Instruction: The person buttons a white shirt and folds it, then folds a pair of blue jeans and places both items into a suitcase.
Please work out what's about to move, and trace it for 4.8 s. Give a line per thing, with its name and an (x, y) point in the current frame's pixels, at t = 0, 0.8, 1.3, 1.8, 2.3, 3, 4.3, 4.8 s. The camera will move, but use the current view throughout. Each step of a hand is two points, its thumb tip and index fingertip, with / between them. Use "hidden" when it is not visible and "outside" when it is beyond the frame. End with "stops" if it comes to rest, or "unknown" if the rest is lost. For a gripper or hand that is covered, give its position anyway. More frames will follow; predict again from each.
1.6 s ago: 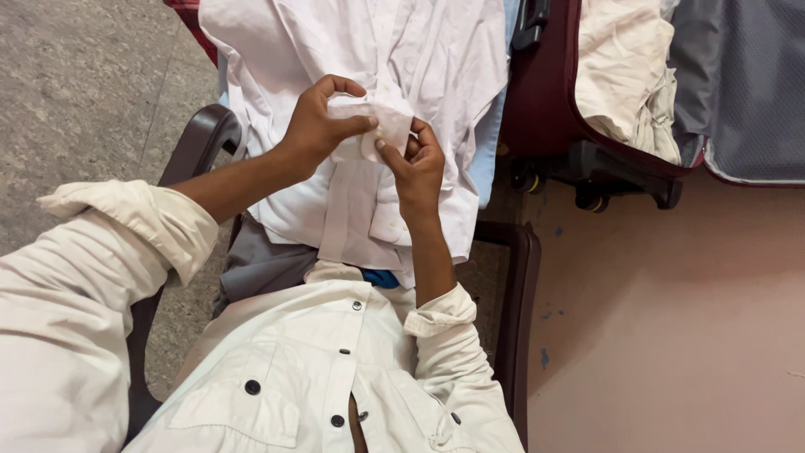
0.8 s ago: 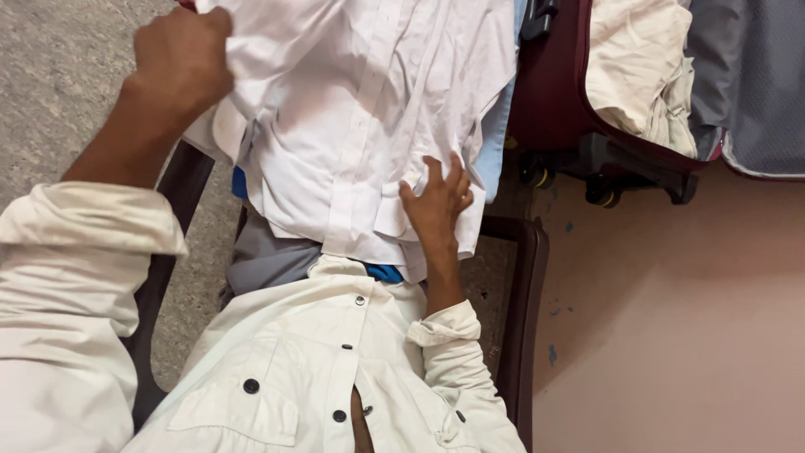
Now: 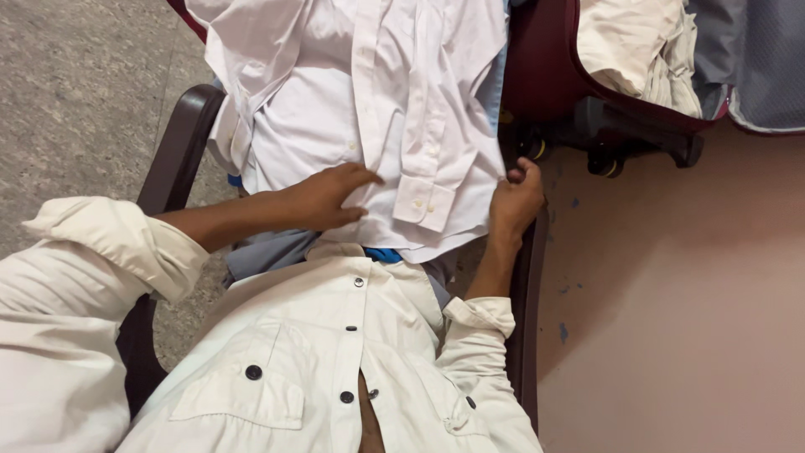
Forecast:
white button-up shirt: (367, 81) (362, 84) (367, 93) (361, 95) (363, 94) (365, 100) (360, 64) (359, 60)
left hand: (358, 215)/(380, 182) (336, 217)/(336, 188) (325, 207)/(333, 199) (323, 216)/(324, 213) (349, 165)/(348, 159) (352, 160)/(349, 155) (350, 158)/(348, 153) (347, 152)/(345, 142)
right hand: (506, 177)/(521, 159) (399, 174)/(386, 156) (418, 162)/(407, 152) (420, 163)/(421, 154) (381, 182)/(375, 172) (384, 160)/(390, 157) (357, 160)/(356, 157) (354, 158)/(353, 152)

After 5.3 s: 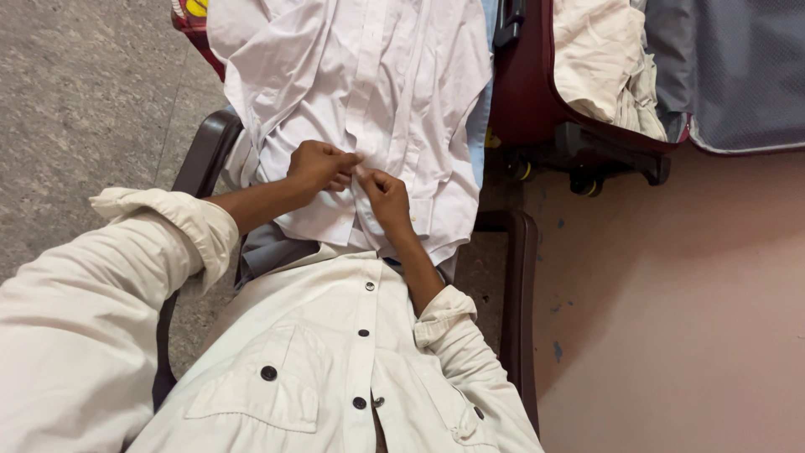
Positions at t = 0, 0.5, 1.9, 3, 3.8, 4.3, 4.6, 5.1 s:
white button-up shirt: (360, 91) (361, 94) (355, 105) (368, 112) stops
left hand: (353, 161)/(351, 166) (349, 172)/(345, 161) (352, 193)/(347, 184) (360, 134)/(351, 141) (363, 127)/(353, 138) (361, 127)/(360, 133) (362, 131)/(363, 132) (360, 133)/(358, 142)
right hand: (359, 170)/(354, 176) (362, 178)/(355, 171) (348, 147)/(358, 144) (390, 141)/(389, 148) (374, 140)/(373, 133) (370, 138)/(373, 126) (368, 138)/(371, 131) (375, 139)/(369, 150)

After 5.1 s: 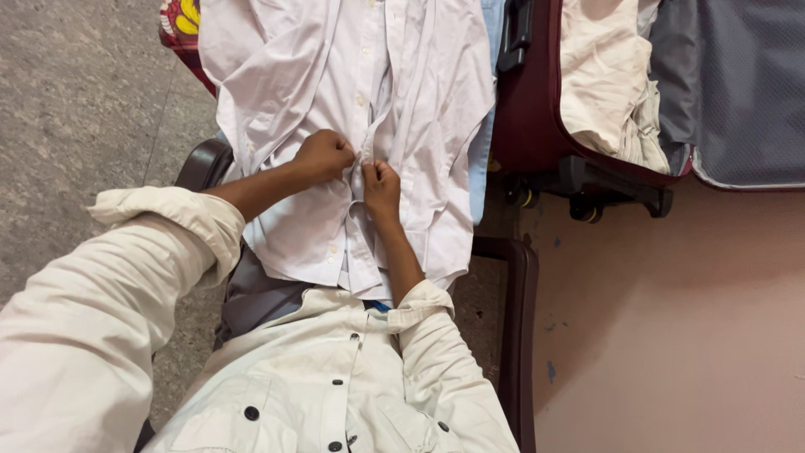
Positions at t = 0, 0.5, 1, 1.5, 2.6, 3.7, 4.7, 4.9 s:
left hand: (349, 157)/(348, 165) (350, 161)/(343, 171) (347, 161)/(341, 171) (347, 161)/(341, 172) (347, 160)/(338, 174) (348, 157)/(348, 164) (347, 156)/(330, 144) (347, 155)/(331, 145)

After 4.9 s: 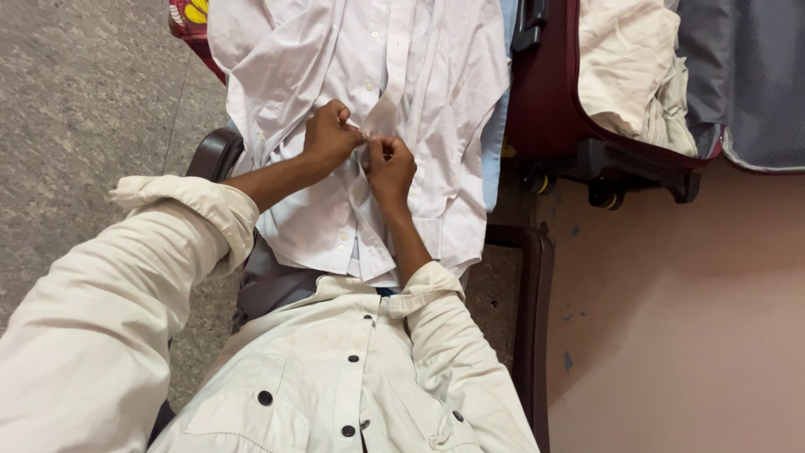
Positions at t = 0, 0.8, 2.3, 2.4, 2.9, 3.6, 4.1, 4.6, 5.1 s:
white button-up shirt: (365, 116) (366, 117) (376, 132) stops
left hand: (361, 136)/(344, 124) (312, 199)/(312, 197) (376, 156)/(376, 149) (376, 155)/(376, 149) (375, 157)/(376, 153) (373, 157)/(375, 152) (372, 155)/(374, 152) (378, 159)/(374, 152) (375, 159)/(364, 143)
right hand: (373, 136)/(370, 143) (483, 161)/(492, 162) (400, 157)/(397, 164) (394, 160)/(391, 168) (389, 158)/(394, 159) (383, 161)/(382, 158) (385, 163)/(379, 162) (408, 154)/(379, 159) (393, 161)/(378, 158)

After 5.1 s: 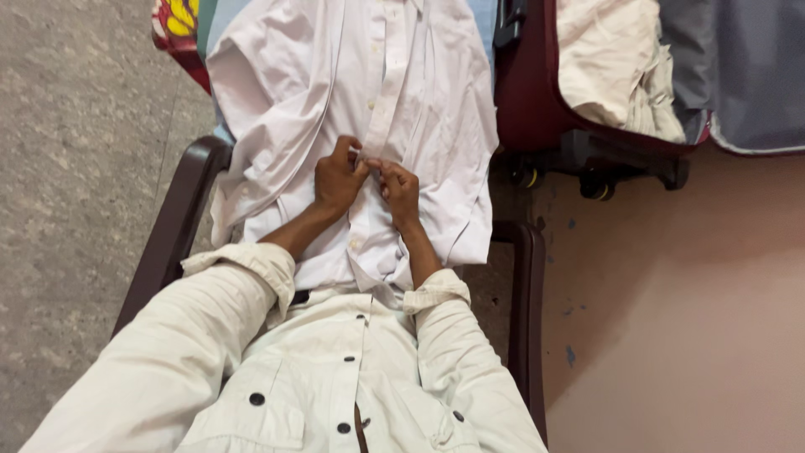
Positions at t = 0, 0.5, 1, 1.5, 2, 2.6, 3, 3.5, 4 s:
white button-up shirt: (365, 138) (369, 138) (368, 136) (371, 125) (365, 125) (369, 174) stops
left hand: (368, 163)/(356, 147) (369, 157)/(351, 152) (367, 156)/(361, 145) (373, 97)/(362, 91) (367, 91)/(359, 92) (378, 169)/(371, 170) (375, 167)/(371, 170) (378, 167)/(373, 169) (385, 171)/(370, 167)
right hand: (385, 164)/(371, 162) (379, 163)/(374, 157) (387, 152)/(386, 153) (392, 104)/(393, 107) (398, 111)/(397, 116) (384, 175)/(389, 168) (381, 179)/(385, 166) (383, 177)/(387, 166) (396, 172)/(384, 177)

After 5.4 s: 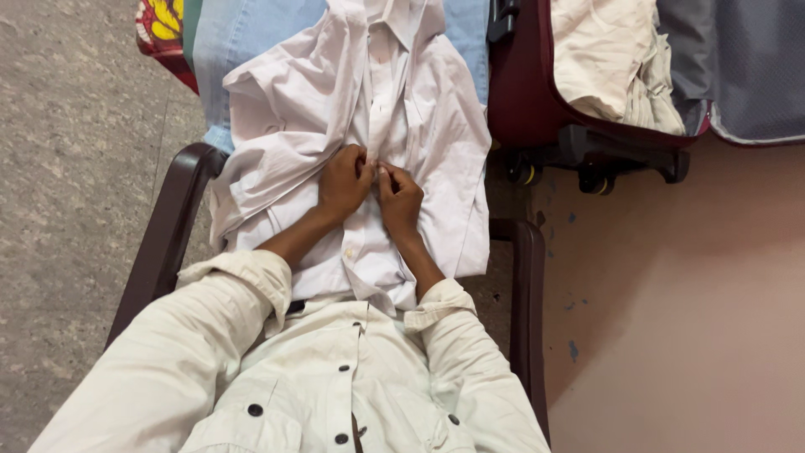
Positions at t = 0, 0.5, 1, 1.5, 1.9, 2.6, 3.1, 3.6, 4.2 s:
white button-up shirt: (362, 172) (360, 154) (359, 151) (364, 184) (360, 220) (353, 192) stops
left hand: (371, 162)/(364, 161) (329, 44)/(314, 26) (334, 138)/(323, 115) (344, 202)/(342, 191) (342, 269)/(344, 263) (352, 158)/(354, 151) (370, 169)/(365, 166) stops
right hand: (381, 168)/(379, 162) (470, 49)/(487, 44) (422, 125)/(432, 119) (396, 182)/(398, 179) (412, 255)/(414, 253) (389, 165)/(394, 167) (375, 176)/(380, 179) stops

